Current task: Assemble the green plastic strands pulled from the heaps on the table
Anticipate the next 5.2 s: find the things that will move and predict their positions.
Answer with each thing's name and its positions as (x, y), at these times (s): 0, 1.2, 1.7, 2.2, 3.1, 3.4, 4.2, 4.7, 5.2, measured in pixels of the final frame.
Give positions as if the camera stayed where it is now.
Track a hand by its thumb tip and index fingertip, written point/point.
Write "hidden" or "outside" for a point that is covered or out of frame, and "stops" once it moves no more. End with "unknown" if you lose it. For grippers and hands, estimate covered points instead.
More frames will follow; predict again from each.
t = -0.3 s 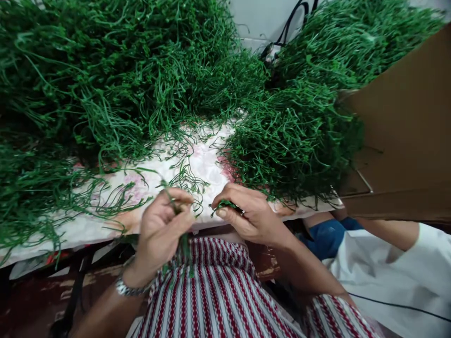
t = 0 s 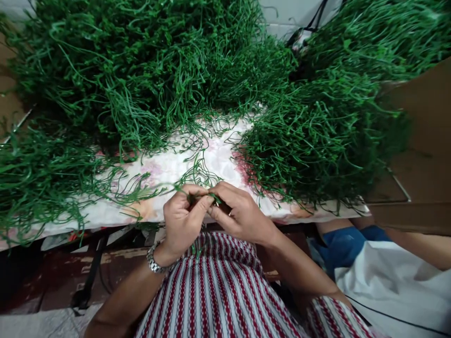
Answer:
green plastic sprig with thin strands: (199, 221) (197, 218) (189, 238) (164, 205) (187, 214) (185, 210) (188, 222) (193, 227) (196, 228)
small bunch of green plastic strand pieces: (218, 200) (226, 208) hidden hidden hidden hidden hidden hidden hidden
left hand: (211, 196)/(208, 196) (202, 211)/(202, 199) (181, 201)/(188, 200) (154, 177)/(167, 186) (179, 219)/(195, 206) (170, 211)/(177, 212) (183, 219)/(184, 221) (186, 223)/(190, 222) (192, 223)/(192, 236)
right hand: (211, 204)/(208, 204) (217, 215)/(215, 215) (395, 95)/(402, 78) unknown

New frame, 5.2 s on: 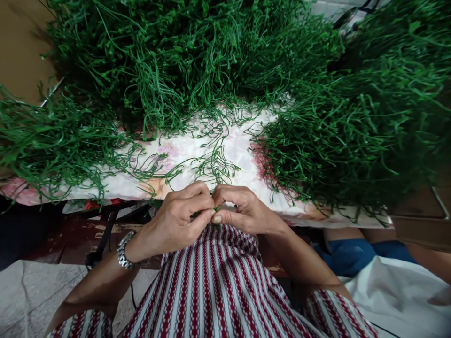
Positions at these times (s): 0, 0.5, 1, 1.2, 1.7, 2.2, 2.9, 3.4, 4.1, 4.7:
green plastic sprig with thin strands: (214, 210) (216, 216) (211, 205) (209, 234) (206, 211) (208, 197) (209, 196) (208, 199) (209, 237) (208, 200)
small bunch of green plastic strand pieces: hidden hidden hidden hidden (234, 190) (221, 197) (220, 196) (223, 199) (219, 200) (217, 200)
left hand: (209, 206)/(208, 217) (206, 220)/(200, 237) (210, 205)/(213, 208) (206, 223)/(202, 240) (207, 189)/(206, 191) (215, 188)/(211, 193) (208, 196)/(207, 199) (207, 197)/(205, 199) (201, 222)/(197, 237) (206, 198)/(204, 205)
right hand: (211, 220)/(216, 213) (229, 221)/(223, 229) (207, 216)/(209, 208) (212, 240)/(225, 240) (233, 192)/(229, 194) (208, 203)/(211, 199) (212, 200)/(209, 192) (212, 204)/(211, 200) (219, 231)/(222, 238) (209, 206)/(213, 209)

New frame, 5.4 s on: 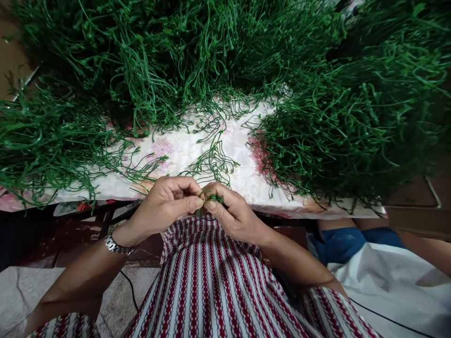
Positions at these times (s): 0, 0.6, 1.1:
green plastic sprig with thin strands: (201, 204) (201, 196) (166, 170)
small bunch of green plastic strand pieces: (216, 199) (211, 204) (212, 216)
left hand: (205, 200)/(199, 203) (205, 193)/(200, 196) (177, 179)/(174, 182)
right hand: (211, 201)/(209, 203) (197, 210)/(199, 208) (199, 224)/(203, 224)

